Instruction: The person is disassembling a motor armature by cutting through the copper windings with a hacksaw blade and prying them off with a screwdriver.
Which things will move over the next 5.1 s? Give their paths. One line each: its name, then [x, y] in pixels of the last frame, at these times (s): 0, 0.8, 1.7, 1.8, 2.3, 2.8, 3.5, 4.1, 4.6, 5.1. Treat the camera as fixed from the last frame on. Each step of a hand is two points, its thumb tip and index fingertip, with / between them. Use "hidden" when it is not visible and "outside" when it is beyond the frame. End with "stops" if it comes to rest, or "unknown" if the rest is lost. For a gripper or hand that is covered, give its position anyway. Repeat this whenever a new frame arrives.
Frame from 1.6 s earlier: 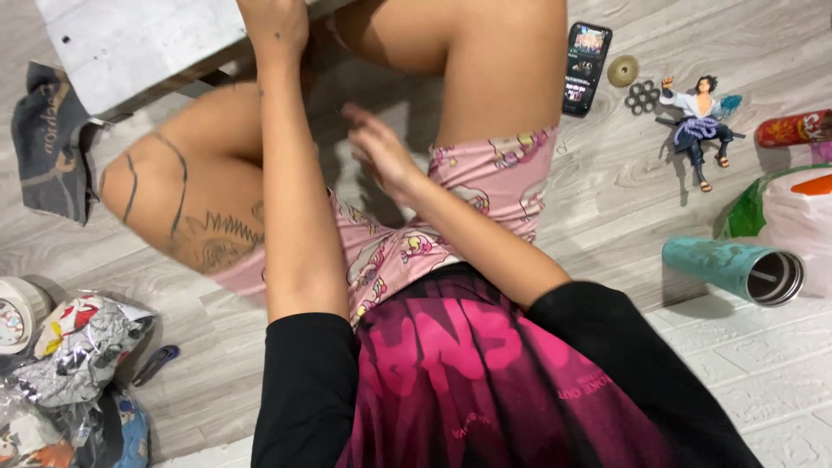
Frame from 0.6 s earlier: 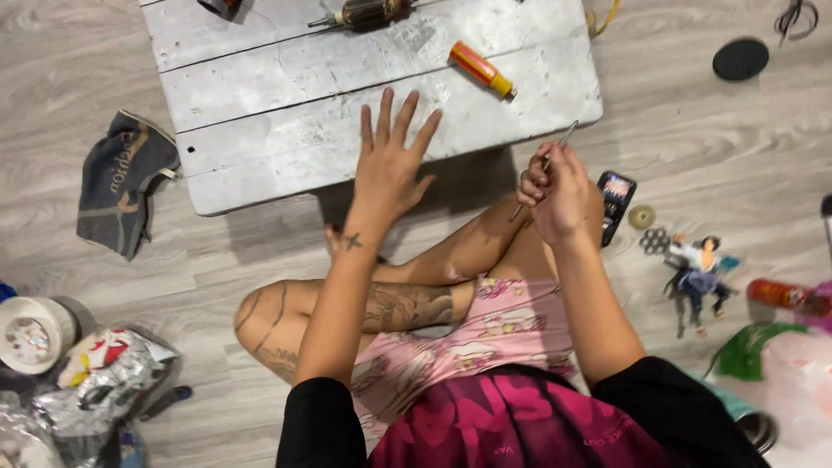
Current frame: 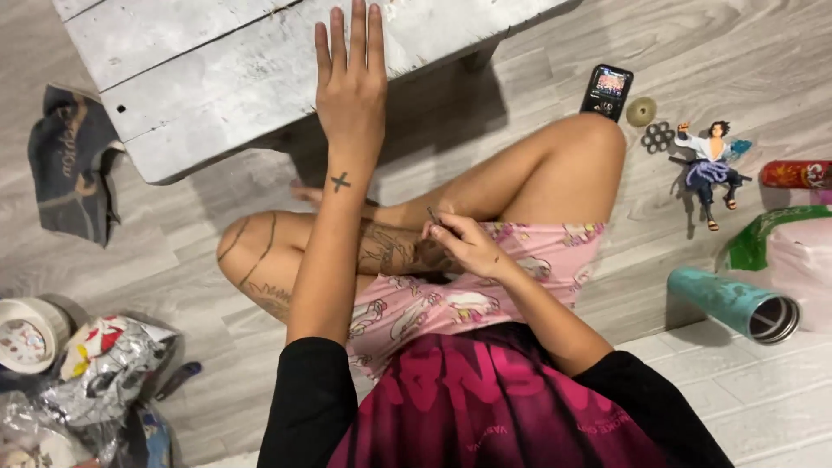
white wooden low table: [286, 58] [338, 89] [349, 80] stops
motor armature: outside outside [376, 123] [376, 122] [372, 121] [370, 122] [370, 122] [376, 124] [373, 118] [371, 126]
metal screwdriver shaft: [435, 221] [486, 114] [484, 84] [466, 95] [436, 144] [465, 120] [486, 131] hidden hidden [405, 133]
left hand: [352, 69]/[373, 10] [410, 151]/[414, 108] [396, 134]/[380, 94] [394, 133]/[383, 103] [393, 129]/[371, 110] [386, 128]/[370, 118] [384, 128]/[367, 116] [385, 128]/[367, 110] [385, 132]/[366, 117] [382, 128]/[362, 119]
right hand: [436, 231]/[426, 238] [483, 101]/[498, 137] [487, 83]/[469, 101] [461, 97]/[445, 103] [444, 171]/[425, 156] [449, 152]/[435, 144] [472, 196]/[452, 172] [500, 153]/[493, 144] [497, 147]/[497, 133] [423, 162]/[431, 175]

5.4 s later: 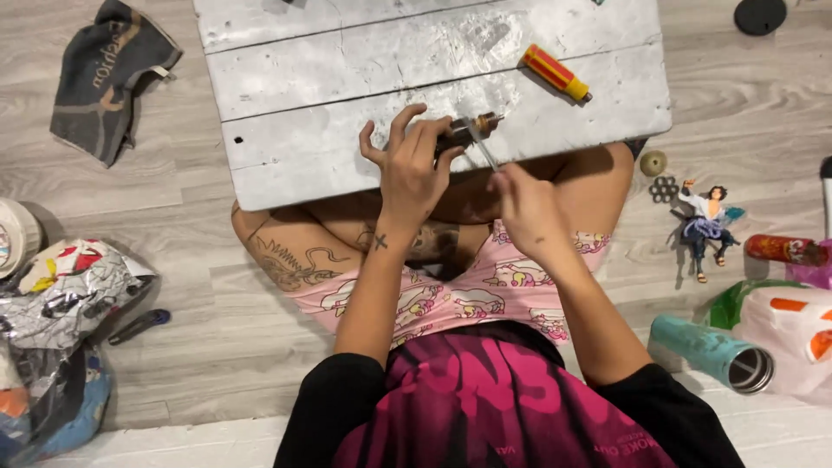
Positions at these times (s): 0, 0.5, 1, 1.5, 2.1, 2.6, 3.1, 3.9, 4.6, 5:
metal screwdriver shaft: [486, 151] [492, 172] [537, 150] [515, 158] [485, 150] [516, 130] [482, 143] [501, 128] [530, 134] [572, 69]
left hand: [460, 143]/[447, 128] [459, 142]/[446, 127] [453, 147]/[446, 128] [458, 158]/[448, 117] [455, 152]/[452, 128] [454, 151]/[452, 127] [455, 152]/[451, 127] [463, 149]/[454, 133] [467, 144]/[452, 117] [462, 130]/[451, 103]
right hand: [507, 177]/[499, 190] [499, 200]/[489, 218] [548, 203]/[528, 220] [537, 203]/[520, 238] [502, 181]/[492, 211] [509, 182]/[502, 206] [492, 177]/[491, 203] [513, 176]/[508, 205] [514, 178]/[502, 159] [533, 127]/[546, 63]

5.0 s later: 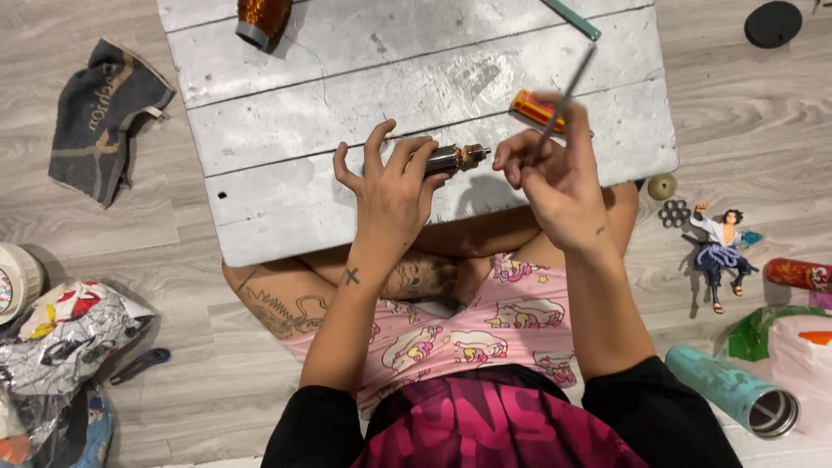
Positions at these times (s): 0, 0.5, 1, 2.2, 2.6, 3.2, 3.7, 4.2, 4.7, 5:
motor armature: [439, 160] [433, 142] [434, 143] [435, 144] [436, 141] [435, 144] [437, 145] [440, 154] stops
metal screwdriver shaft: [559, 110] [494, 88] [497, 110] [488, 97] [486, 103] [501, 106] [509, 108] [521, 116] [485, 113] [484, 117]
left hand: [447, 169]/[434, 142] [435, 158]/[431, 124] [438, 160]/[433, 125] [429, 160]/[435, 125] [435, 158]/[434, 123] [440, 157]/[434, 123] [437, 163]/[436, 134] [450, 169]/[441, 151] stops
right hand: [520, 170]/[530, 105] [479, 69]/[482, 106] [473, 63]/[493, 139] [470, 52]/[487, 119] [473, 93]/[493, 103] [486, 63]/[490, 128] [491, 70]/[495, 136] [507, 77]/[498, 149] [463, 79]/[478, 138] [460, 85]/[480, 141]

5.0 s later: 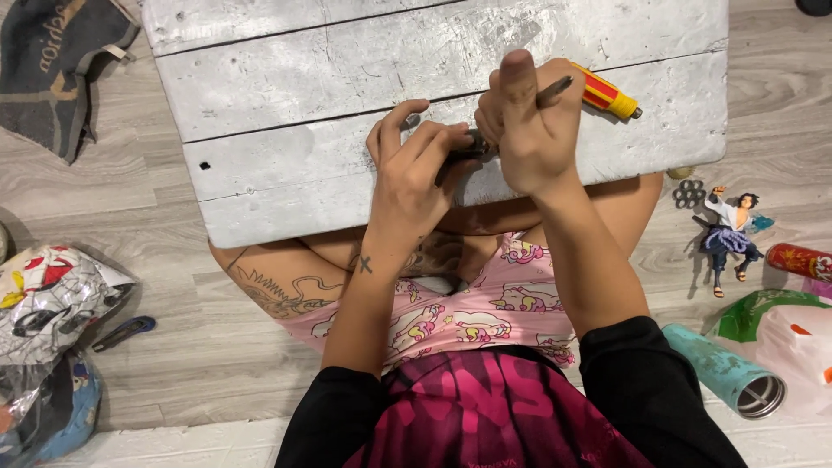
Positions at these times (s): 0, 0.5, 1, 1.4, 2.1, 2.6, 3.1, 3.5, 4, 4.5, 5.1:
metal screwdriver shaft: [533, 104] [534, 102] [612, 118] [617, 150] [597, 146] [528, 4] [537, 26] stops
green hacksaw blade: outside outside outside outside outside outside outside [611, 4] [563, 117] [557, 188] [580, 173]
left hand: [474, 162]/[469, 142] [469, 159]/[470, 142] [471, 162]/[469, 145] [470, 160]/[468, 141] [470, 159]/[465, 130] [472, 160]/[468, 117] [471, 159]/[470, 123] [473, 155]/[472, 119] [491, 152]/[478, 117] [487, 161]/[478, 128] [487, 159]/[474, 125]
right hand: [515, 68]/[526, 136] [517, 58]/[530, 133] [665, 76]/[614, 128] [645, 124]/[623, 131] [582, 120]/[559, 130] [539, 29]/outside outside outside [523, 242]/[530, 157] [505, 261]/[521, 170] [516, 216]/[537, 134]

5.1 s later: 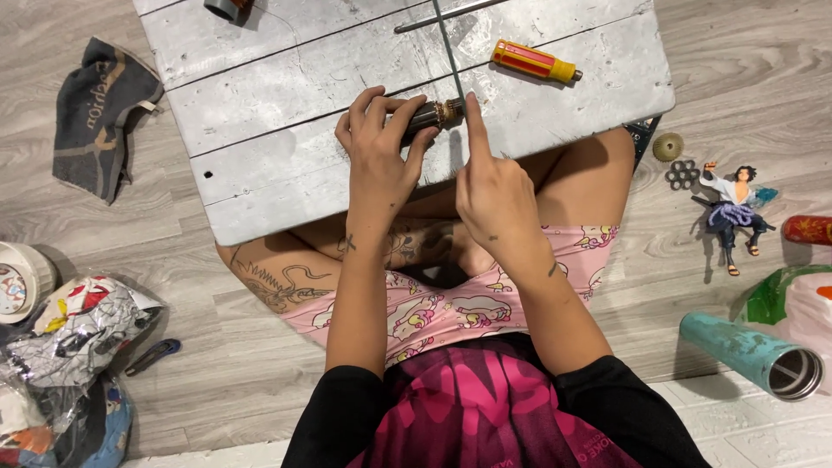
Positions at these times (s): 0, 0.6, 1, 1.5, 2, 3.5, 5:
motor armature: [421, 117] [424, 113] [424, 116] [439, 183] [437, 208] [412, 112] [410, 105]
green hacksaw blade: [454, 65] [443, 94] [508, 99] [501, 92] [482, 103] [428, 101] [445, 131]
left hand: [440, 127]/[425, 100] [440, 128]/[424, 97] [437, 131]/[425, 96] [450, 196]/[444, 180] [424, 202]/[453, 219] [417, 124]/[407, 94] [417, 116]/[407, 87]
right hand: [471, 169]/[473, 96] [482, 212]/[479, 149] [525, 197]/[531, 136] [526, 200]/[519, 145] [513, 202]/[503, 149] [461, 225]/[467, 160] [487, 246]/[481, 184]

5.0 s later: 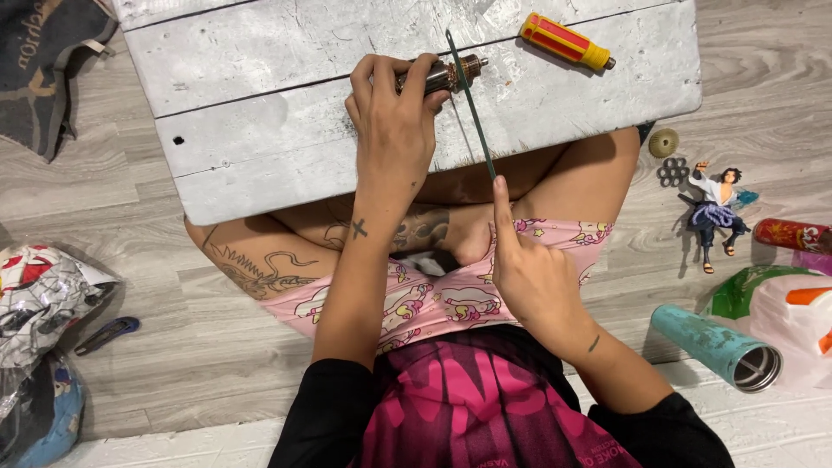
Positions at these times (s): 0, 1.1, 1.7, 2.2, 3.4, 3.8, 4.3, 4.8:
green hacksaw blade: [473, 114] [470, 105] [452, 47] [467, 100] [457, 101] [453, 75] [458, 75] [447, 68]
left hand: [441, 92]/[434, 56] [441, 92]/[432, 56] [440, 93]/[432, 55] [442, 95]/[430, 60] [442, 96]/[430, 59] [442, 95]/[428, 57] [442, 103]/[426, 60] [441, 110]/[434, 69]
right hand: [503, 246]/[506, 179] [506, 237]/[503, 169] [480, 157]/[475, 73] [506, 226]/[502, 162] [499, 231]/[496, 169] [486, 215]/[486, 143] [490, 217]/[491, 142] [464, 214]/[476, 133]

